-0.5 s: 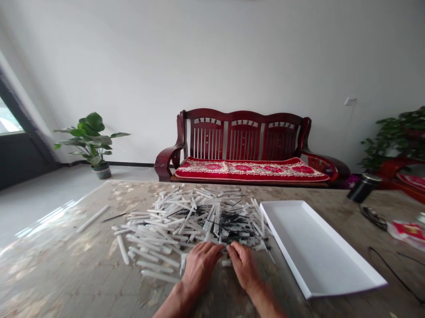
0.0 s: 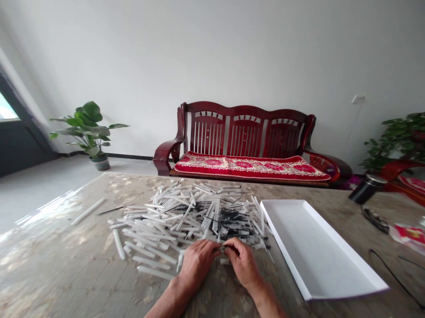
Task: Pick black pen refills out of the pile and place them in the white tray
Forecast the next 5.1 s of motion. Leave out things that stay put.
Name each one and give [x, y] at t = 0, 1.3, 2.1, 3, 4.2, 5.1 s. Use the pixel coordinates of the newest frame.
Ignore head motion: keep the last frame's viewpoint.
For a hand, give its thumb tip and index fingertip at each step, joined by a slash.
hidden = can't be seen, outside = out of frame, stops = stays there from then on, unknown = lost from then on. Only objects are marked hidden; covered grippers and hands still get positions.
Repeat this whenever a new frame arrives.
translucent pen with black tip: [222, 247] [221, 247] [222, 246] [223, 244] [222, 244] [226, 239]
left hand: [220, 248]/[218, 250] [219, 248]/[219, 250] [219, 248]/[219, 250] [216, 247]/[218, 249] [218, 248]/[220, 245] [208, 241]/[208, 241]
right hand: [225, 247]/[222, 249] [226, 247]/[221, 247] [226, 246]/[221, 246] [229, 245]/[223, 244] [226, 244]/[223, 247] [243, 234]/[242, 249]

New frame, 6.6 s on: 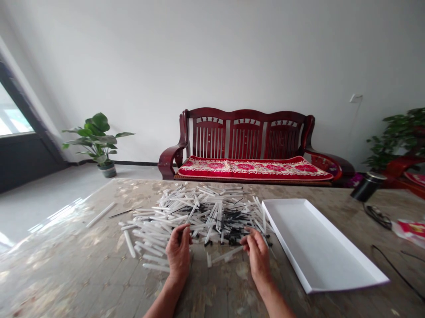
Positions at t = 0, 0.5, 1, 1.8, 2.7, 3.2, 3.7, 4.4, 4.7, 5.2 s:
left hand: [188, 228]/[188, 226] [195, 231]/[198, 223] [213, 245]/[222, 228] [201, 259]/[197, 236] [203, 252]/[204, 232] [176, 254]/[178, 253] [204, 227]/[204, 230] [204, 227]/[204, 229] [208, 224]/[206, 228] [208, 227]/[206, 230]
right hand: [250, 235]/[245, 229] [232, 248]/[226, 233] [249, 234]/[248, 227] [223, 254]/[218, 257] [249, 234]/[245, 235] [252, 232]/[246, 233] [240, 239]/[236, 237] [242, 243]/[237, 241] [243, 242]/[238, 241] [239, 239]/[235, 241]

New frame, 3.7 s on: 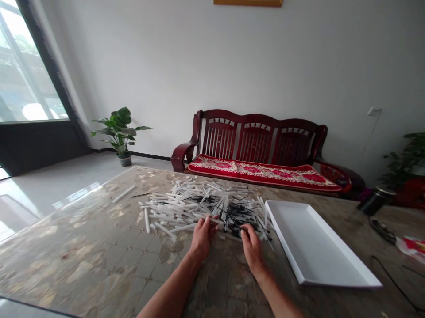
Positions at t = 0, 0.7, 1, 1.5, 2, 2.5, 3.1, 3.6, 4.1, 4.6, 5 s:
translucent white pen barrel: [212, 220] [215, 219] [216, 218] [214, 221] [219, 224] [219, 217] [220, 214] [221, 218] stops
left hand: [212, 214]/[211, 218] [211, 215]/[211, 217] [215, 213]/[213, 216] [215, 216]/[213, 218] [221, 221]/[219, 223] [222, 214]/[220, 217] [222, 210]/[220, 212] [222, 215]/[219, 217] stops
right hand: [243, 230]/[239, 228] [244, 233]/[240, 231] [245, 233]/[240, 232] [242, 230]/[238, 231] [233, 236]/[237, 215] [232, 228]/[233, 207] [233, 223]/[233, 203] [239, 219]/[237, 222] [251, 222]/[245, 214] [276, 231]/[269, 232] [246, 222]/[242, 218]

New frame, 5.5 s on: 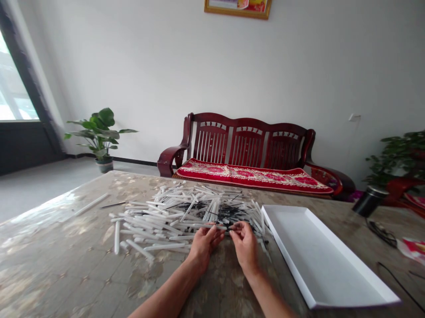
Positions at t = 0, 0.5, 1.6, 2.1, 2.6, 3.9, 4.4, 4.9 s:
translucent white pen barrel: [216, 227] [216, 228] [215, 228] [216, 227] [217, 228] [217, 228] [218, 230] [209, 221]
right hand: [231, 230]/[233, 227] [231, 231]/[232, 229] [232, 229]/[230, 223] [231, 230]/[228, 231] [230, 232]/[228, 232] [228, 232]/[227, 235] [229, 231]/[228, 240] [246, 232]/[242, 232]

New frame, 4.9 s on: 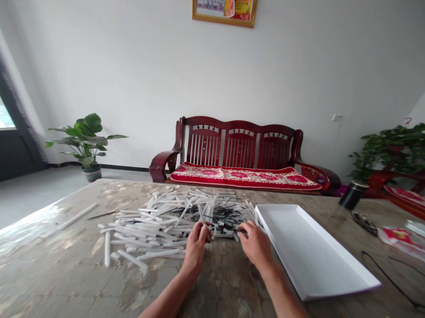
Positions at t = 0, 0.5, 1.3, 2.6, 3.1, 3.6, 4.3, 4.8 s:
white tray: [307, 249] [307, 249] [307, 249] [307, 249] [307, 249] [307, 249] [301, 230] [295, 228]
translucent white pen barrel: [204, 224] [222, 231] [224, 232] [227, 228] [262, 221] hidden hidden hidden
left hand: [209, 223]/[210, 227] [218, 237]/[217, 234] [216, 236]/[217, 234] [222, 235]/[221, 237] [221, 240]/[222, 236] [221, 242]/[223, 240] [216, 239]/[220, 238] [211, 242]/[217, 240]
right hand: [241, 233]/[237, 233] [255, 238]/[251, 239] [242, 229]/[237, 229] [232, 232]/[228, 231] [259, 212]/[258, 217] [280, 241]/[280, 248] [273, 230]/[269, 229] [246, 230]/[241, 229]

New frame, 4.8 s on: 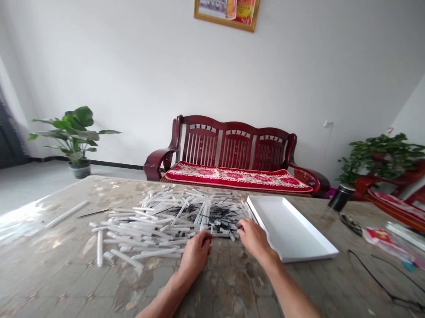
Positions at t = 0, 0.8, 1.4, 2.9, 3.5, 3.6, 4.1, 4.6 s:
translucent white pen barrel: [219, 235] [213, 231] [199, 229] [201, 230] [211, 239] [214, 242] [205, 232] [203, 233]
black pen refill: hidden hidden [217, 217] [220, 232] [224, 227] [221, 227] hidden hidden
left hand: [207, 242]/[213, 240] [210, 238]/[214, 239] [201, 225]/[197, 227] [205, 226]/[199, 229] [219, 237]/[212, 238] [223, 240]/[215, 241] [207, 231]/[205, 232] [207, 230]/[204, 232]
right hand: [242, 229]/[237, 229] [224, 234]/[220, 234] [224, 218]/[217, 216] [227, 233]/[222, 234] [231, 231]/[224, 224] [230, 229]/[223, 222] [264, 237]/[258, 237] [255, 233]/[253, 234]

